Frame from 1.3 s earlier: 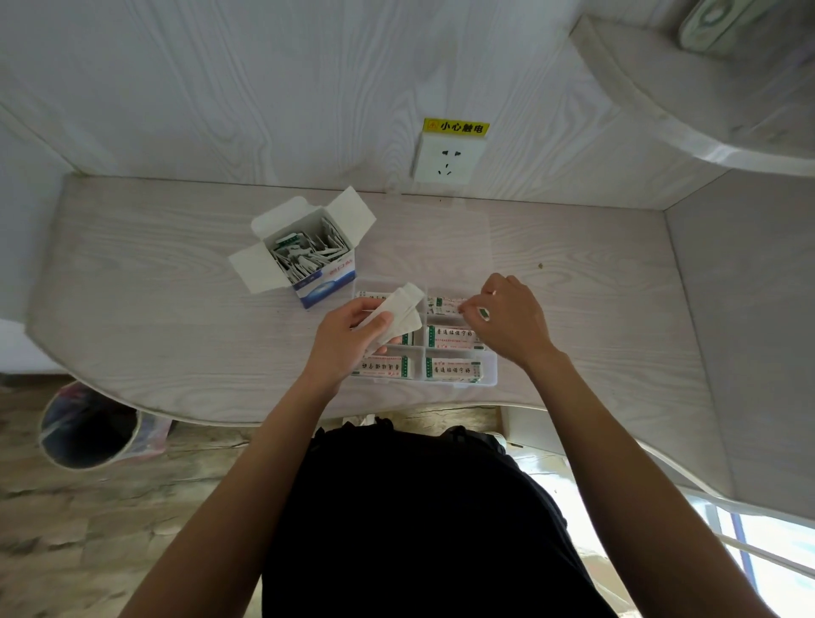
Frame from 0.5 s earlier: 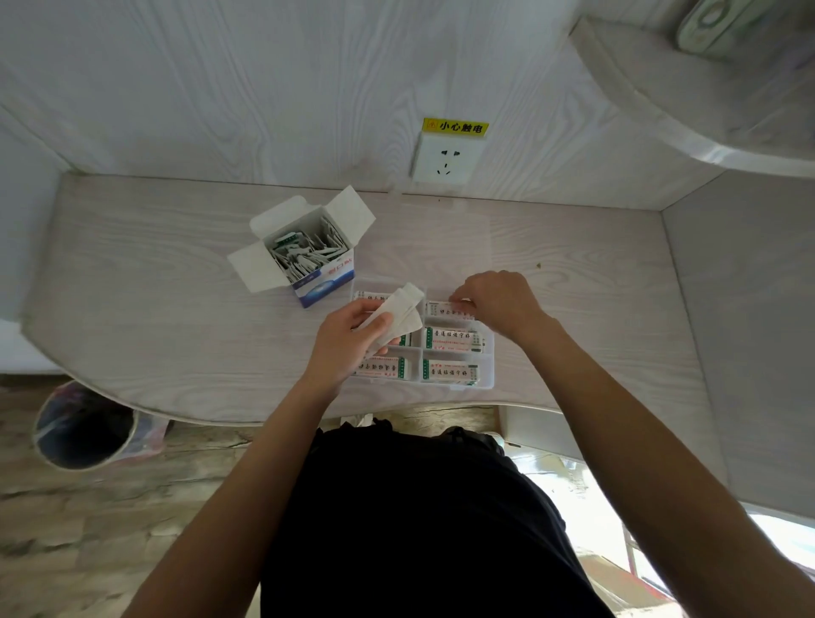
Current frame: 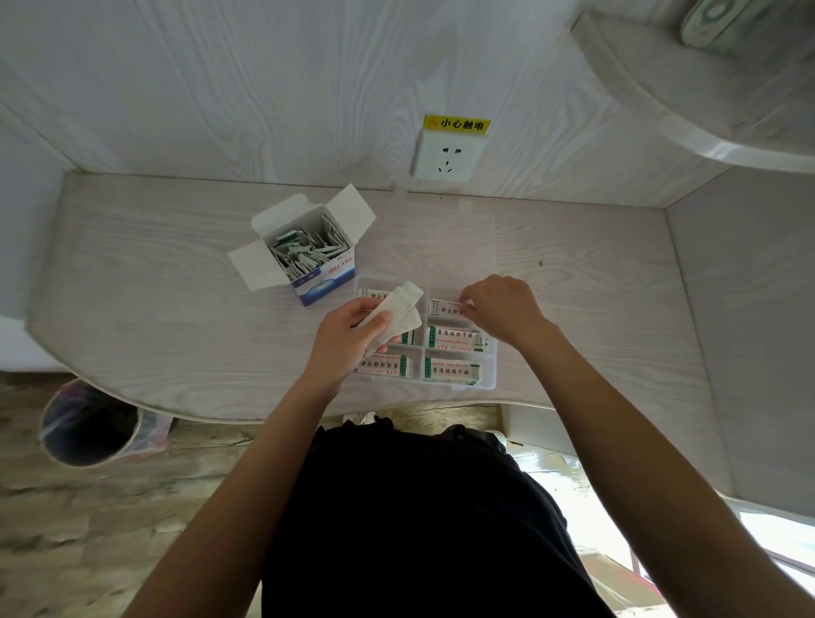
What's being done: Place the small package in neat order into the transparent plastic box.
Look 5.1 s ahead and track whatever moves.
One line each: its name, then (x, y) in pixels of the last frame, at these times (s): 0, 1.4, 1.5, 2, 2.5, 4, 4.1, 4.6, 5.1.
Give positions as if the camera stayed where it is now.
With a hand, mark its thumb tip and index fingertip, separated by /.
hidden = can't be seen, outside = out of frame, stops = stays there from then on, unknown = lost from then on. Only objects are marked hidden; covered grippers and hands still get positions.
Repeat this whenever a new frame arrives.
thin stack of white-backed bandage packets: (391, 313) (437, 306) (453, 295) (459, 298) (462, 297) (460, 309) stops
left hand: (389, 313)/(392, 305) (443, 317)/(446, 293) (445, 307)/(445, 268) (437, 291)/(438, 276) (442, 289)/(438, 287) (450, 298)/(441, 292) stops
right hand: (460, 293)/(461, 296) (453, 308)/(452, 300) (472, 299)/(474, 291) (475, 298)/(461, 288) (476, 281)/(472, 290) (494, 298)/(481, 288) (500, 301)/(483, 286) (499, 313)/(482, 295) (471, 295)/(470, 294)

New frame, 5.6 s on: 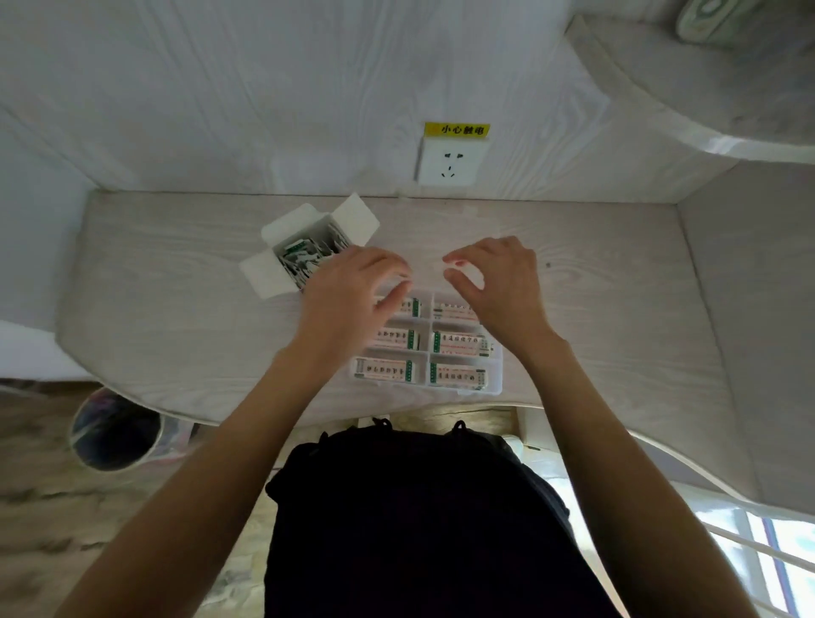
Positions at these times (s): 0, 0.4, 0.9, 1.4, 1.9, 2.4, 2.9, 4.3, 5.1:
bunch of pink and green bandage packets: hidden hidden hidden (303, 240) (387, 287) (429, 295) (409, 308) (383, 309) (327, 311)
left hand: (409, 281)/(405, 267) (318, 280)/(276, 239) (315, 283)/(283, 248) (310, 278)/(273, 238) (377, 252)/(387, 242) (426, 308)/(431, 300) (393, 297)/(408, 305) (382, 315)/(374, 298) (331, 321)/(321, 306)
right hand: (447, 264)/(446, 258) (304, 238)/(312, 231) (292, 239)/(297, 246) (302, 213)/(307, 215) (411, 267)/(408, 261) (453, 306)/(460, 288) (422, 312)/(432, 294) (403, 318)/(402, 301) (421, 302)/(420, 302)

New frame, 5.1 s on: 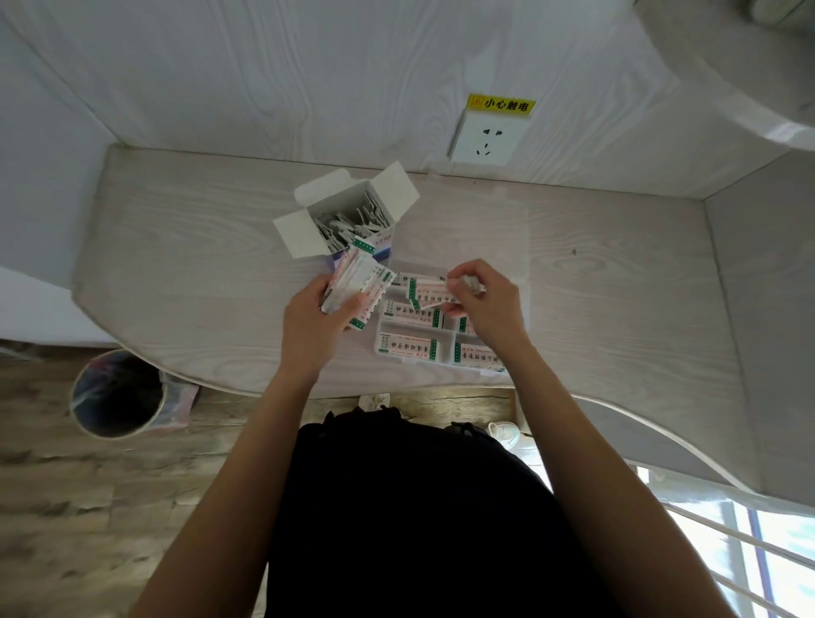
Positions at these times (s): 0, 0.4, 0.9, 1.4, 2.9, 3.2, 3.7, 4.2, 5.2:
bunch of pink and green bandage packets: (358, 283) (354, 286) (367, 284) (398, 289) (372, 274) (369, 278) (378, 290) (420, 289) (422, 281)
small pink and green bandage packet: (438, 293) (412, 310) (409, 316) (415, 319) (415, 319) hidden hidden hidden hidden
small pink and green bandage packet: hidden hidden hidden hidden (419, 297) (417, 306) (409, 311) (416, 315) (416, 315)
left hand: (361, 294)/(352, 278) (356, 296)/(349, 281) (373, 294)/(363, 282) (386, 284)/(396, 277) (366, 279)/(366, 268) (363, 283)/(365, 275) (374, 299)/(372, 288) (409, 279)/(413, 270) (409, 279)/(417, 272)
right hand: (452, 280)/(451, 280) (417, 296)/(416, 292) (413, 295)/(403, 285) (413, 292)/(419, 267) (438, 301)/(437, 297) (430, 305)/(424, 291) (418, 297)/(418, 295) (432, 281)/(437, 271) (457, 258)/(454, 266)

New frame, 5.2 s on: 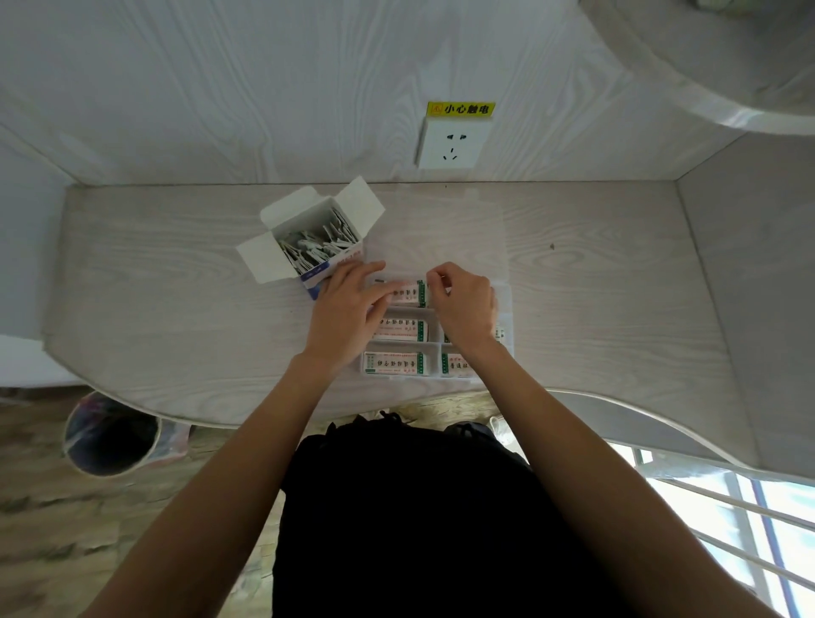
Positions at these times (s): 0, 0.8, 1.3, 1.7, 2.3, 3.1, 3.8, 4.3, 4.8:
bunch of pink and green bandage packets: hidden hidden hidden hidden hidden (315, 255) (395, 265) (449, 313) (466, 322)
left hand: (387, 294)/(395, 285) (388, 281)/(386, 278) (378, 280)/(377, 279) (334, 260)/(323, 232) (322, 277)/(285, 228) (321, 302)/(286, 246) (396, 261)/(360, 202) (465, 322)/(466, 321) (467, 341)/(471, 338)
right hand: (434, 268)/(432, 275) (421, 280)/(419, 284) (422, 280)/(423, 274) (390, 240)/(391, 237) (300, 241)/(324, 248) (330, 232)/(326, 230) (418, 241)/(419, 237) (457, 297)/(462, 295) (476, 303)/(483, 305)

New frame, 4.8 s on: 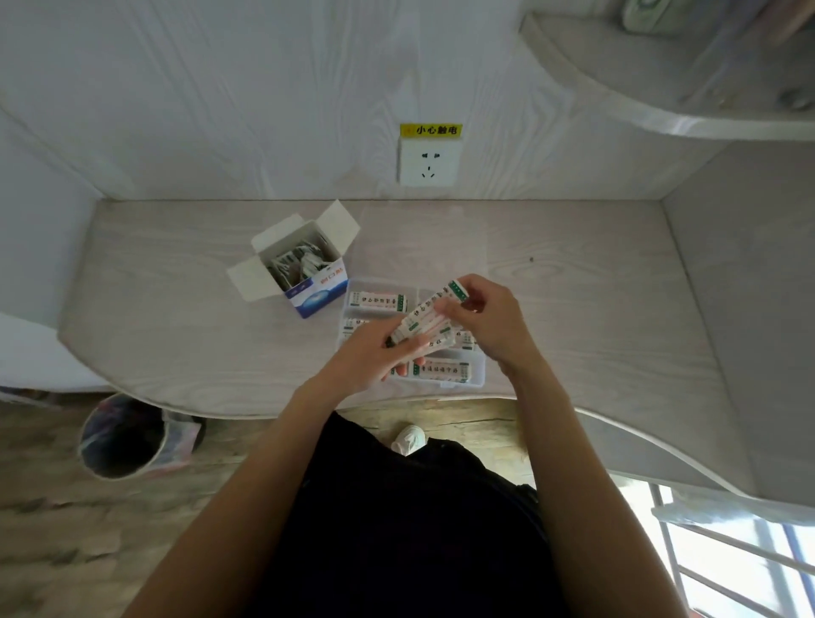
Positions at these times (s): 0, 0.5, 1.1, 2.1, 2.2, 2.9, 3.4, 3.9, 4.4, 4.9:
bunch of pink and green bandage packets: (428, 320) (376, 318) (363, 311) (405, 300) (405, 297) (405, 286) (390, 291) (418, 295) (410, 295) (409, 290)
small pink and green bandage packet: hidden (475, 297) (444, 306) hidden hidden hidden hidden hidden hidden hidden
small pink and green bandage packet: hidden hidden hidden (415, 326) (417, 325) (436, 310) (443, 309) hidden hidden hidden
left hand: (428, 338)/(432, 335) (377, 312)/(385, 316) (364, 303)/(372, 306) (404, 301)/(394, 279) (401, 296)/(390, 276) (405, 297)/(394, 275) (391, 297)/(378, 274) (409, 286)/(410, 276) (408, 292)/(404, 275) (413, 308)/(411, 287)
right hand: (438, 302)/(444, 304) (482, 290)/(484, 297) (448, 295)/(449, 291) (426, 304)/(430, 287) (429, 306)/(433, 290) (456, 295)/(456, 282) (457, 289)/(455, 291) (431, 293)/(435, 284) (430, 297)/(434, 278) (433, 298)/(427, 294)

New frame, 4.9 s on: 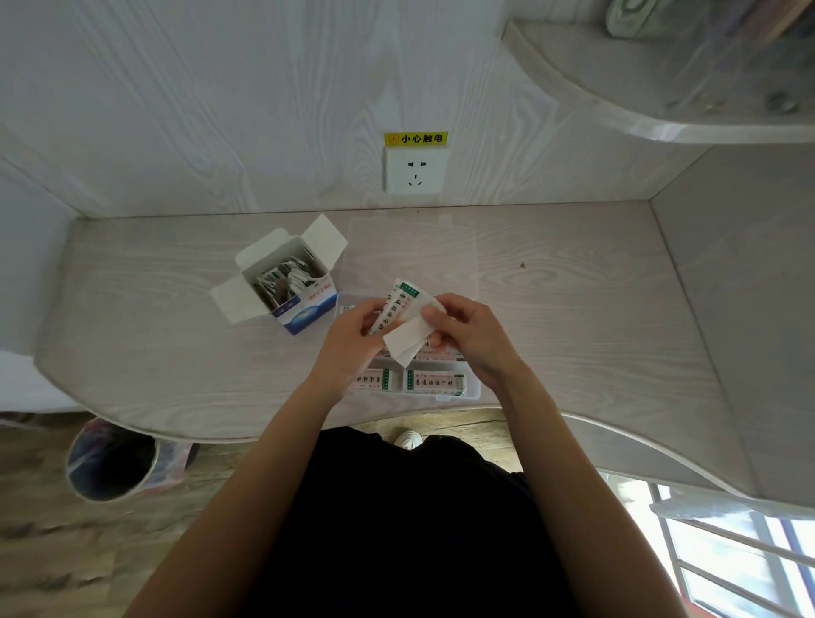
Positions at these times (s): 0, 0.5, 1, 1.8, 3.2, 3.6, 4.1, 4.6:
bunch of pink and green bandage packets: (399, 305) (359, 308) (349, 309) (362, 313) (386, 314) (367, 315) (369, 323) (373, 321)
pair of white-backed bandage packets: (413, 336) (445, 296) (435, 312) (432, 320) hidden hidden hidden hidden
left hand: (404, 322)/(400, 300) (364, 309)/(371, 308) (351, 312)/(357, 315) (368, 313)/(374, 319) (350, 325)/(339, 308) (334, 340)/(333, 313) (344, 329)/(343, 310) (359, 310)/(350, 306)
right hand: (424, 311)/(418, 307) (449, 299)/(456, 298) (446, 306)/(438, 296) (440, 312)/(425, 301) (397, 311)/(399, 300) (373, 303)/(378, 299) (381, 301)/(383, 306) (385, 307)/(391, 305)

